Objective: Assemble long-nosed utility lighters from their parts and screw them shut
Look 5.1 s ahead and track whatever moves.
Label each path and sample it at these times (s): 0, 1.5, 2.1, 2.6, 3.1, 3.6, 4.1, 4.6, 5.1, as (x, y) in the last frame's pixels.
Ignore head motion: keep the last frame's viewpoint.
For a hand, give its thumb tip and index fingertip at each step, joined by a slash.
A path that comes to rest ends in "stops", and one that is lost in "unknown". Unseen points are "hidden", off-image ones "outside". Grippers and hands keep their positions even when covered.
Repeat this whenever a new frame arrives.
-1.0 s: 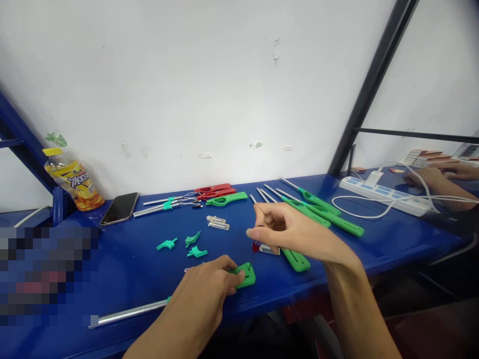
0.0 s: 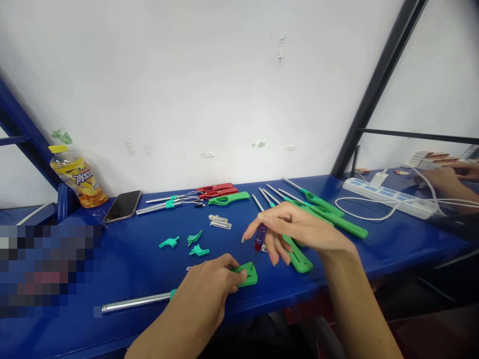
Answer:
green long-nosed lighter: (241, 275) (241, 274) (241, 275) (241, 275) (237, 274) (195, 238) (218, 208) (204, 215) (224, 230)
small red and purple screwdriver: (259, 244) (254, 247) (257, 248) (255, 224) (233, 230) hidden hidden hidden hidden
left hand: (230, 283)/(245, 282) (230, 282)/(245, 288) (227, 284)/(245, 289) (227, 288)/(249, 288) (219, 288)/(247, 273) (216, 249)/(235, 251) (228, 225)/(213, 206) (215, 224)/(211, 205) (230, 270)/(236, 229)
right hand: (256, 219)/(245, 243) (246, 237)/(248, 248) (243, 241)/(265, 244) (254, 211)/(260, 220) (240, 236)/(238, 229) (221, 285)/(217, 248) (225, 249)/(219, 252) (227, 226)/(238, 247) (222, 222)/(239, 245)

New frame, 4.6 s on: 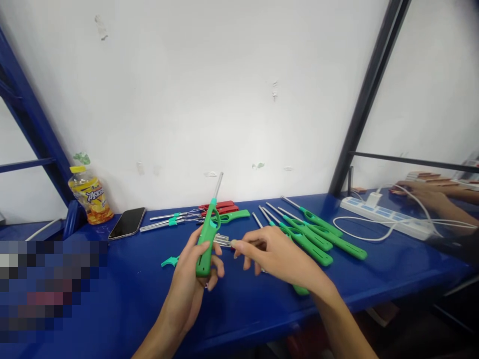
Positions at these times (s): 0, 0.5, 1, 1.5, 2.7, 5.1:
green long-nosed lighter: (208, 234) (227, 249) (229, 247) (229, 246) (224, 239) (342, 232)
left hand: (218, 242)/(214, 224) (232, 290)/(238, 248) (232, 295)/(234, 246) (232, 295)/(236, 252) (238, 272)/(217, 229) unknown
right hand: (229, 245)/(240, 267) (225, 241)/(240, 265) (225, 245)/(242, 269) (225, 247)/(243, 270) (221, 257)/(224, 246) (335, 204)/(336, 207)

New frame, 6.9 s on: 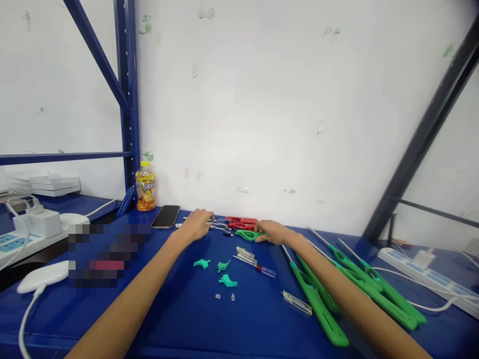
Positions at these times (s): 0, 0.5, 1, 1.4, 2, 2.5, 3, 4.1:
green lighter casing base half: (249, 237) (250, 242) (241, 269) (232, 314) (230, 320) (241, 316) (241, 316) (240, 323)
green lighter casing cover half: (250, 234) (252, 239) (244, 266) (236, 308) (235, 315) (262, 254) (265, 254) (265, 254)
metal nozzle tube with teal collar and wires: (207, 224) (209, 226) (204, 225) (206, 222) (207, 214) (209, 207) (210, 202) (198, 325)
left hand: (214, 228)/(212, 221) (212, 229)/(211, 222) (207, 229)/(206, 222) (210, 227)/(209, 219) (211, 219)/(209, 211) (212, 214)/(210, 205) (214, 209)/(212, 199) (193, 327)/(212, 316)
right hand: (255, 239)/(254, 231) (258, 247)/(257, 238) (256, 273)/(253, 261) (242, 319)/(248, 306) (242, 324)/(248, 307) (269, 264)/(269, 254) (267, 279)/(264, 270) (256, 329)/(245, 311)

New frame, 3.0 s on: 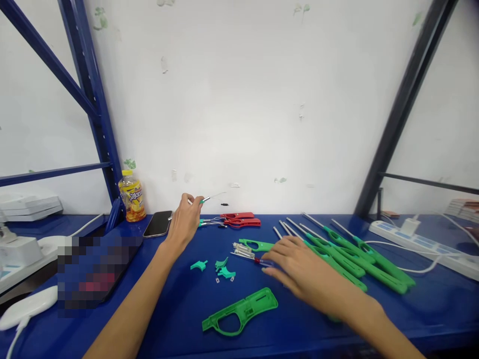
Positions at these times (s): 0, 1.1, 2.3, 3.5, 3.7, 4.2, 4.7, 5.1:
metal nozzle tube with teal collar and wires: (200, 202) (195, 328) (188, 327) (192, 317) (192, 318) (192, 320) (201, 320) (194, 319)
left hand: (205, 208)/(202, 199) (194, 331)/(212, 316) (163, 358)/(212, 316) (173, 333)/(213, 312) (167, 342)/(213, 312) (168, 346)/(213, 313) (192, 328)/(215, 313) (183, 329)/(216, 311)
right hand: (264, 270)/(261, 262) (259, 320)/(246, 304) (261, 318)/(249, 304) (267, 320)/(256, 305) (257, 342)/(260, 323) (257, 309)/(252, 309) (261, 313)/(246, 307) (262, 311)/(253, 310)

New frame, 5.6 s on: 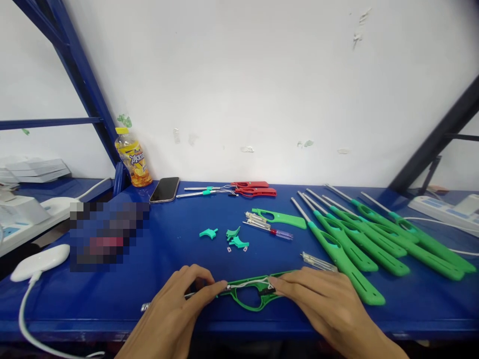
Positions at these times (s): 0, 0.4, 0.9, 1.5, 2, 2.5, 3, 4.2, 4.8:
green lighter casing base half: (260, 288) (260, 286) (262, 288) (261, 286) (263, 286) (260, 284) (263, 286) (269, 289) (269, 284)
metal nozzle tube with teal collar and wires: (202, 293) (203, 291) (206, 292) (207, 291) (208, 289) (211, 288) (210, 291) (208, 294) (209, 287)
teal plastic trigger: (209, 232) (209, 232) (209, 232) (209, 232) (209, 232) (212, 234) (220, 238) (262, 288) (262, 283)
left hand: (190, 300)/(228, 283) (190, 301)/(228, 282) (183, 306)/(232, 283) (184, 306)/(234, 282) (197, 303)/(238, 279) (195, 249)/(208, 233) (199, 244)/(214, 241) (230, 284)/(254, 284) (223, 278)/(252, 276)
right hand: (290, 289)/(270, 286) (287, 288)/(271, 285) (287, 286)/(270, 286) (277, 288)/(271, 289) (278, 283)/(276, 288) (275, 288)/(273, 290) (277, 285)/(273, 290) stops

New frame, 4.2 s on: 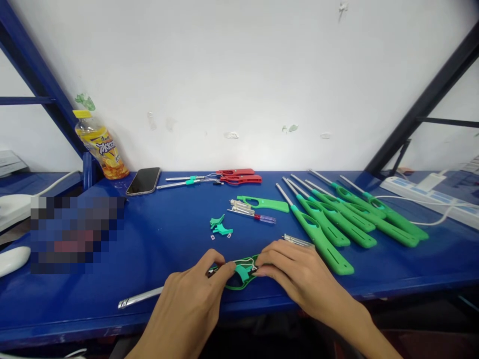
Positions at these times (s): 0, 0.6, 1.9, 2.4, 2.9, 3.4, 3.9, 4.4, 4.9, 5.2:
metal nozzle tube with teal collar and wires: (187, 282) (189, 275) (187, 278) (187, 276) (186, 274) (188, 273) (190, 265) (190, 266) (189, 266) (191, 263)
left hand: (210, 270)/(235, 268) (204, 265)/(234, 260) (232, 270)/(240, 261) (233, 273)/(240, 262) (232, 274)/(240, 266) (220, 272)/(242, 267) (213, 275)/(241, 266) (215, 273)/(240, 267) (215, 276)/(243, 267) (204, 274)/(232, 265)
right hand: (260, 268)/(256, 271) (258, 267)/(255, 269) (260, 270)/(253, 273) (258, 265)/(256, 272) (254, 267)/(257, 273) (253, 269)/(258, 274) (252, 269)/(258, 276) (252, 268)/(257, 275) (253, 278)/(258, 285) (255, 275)/(255, 281)

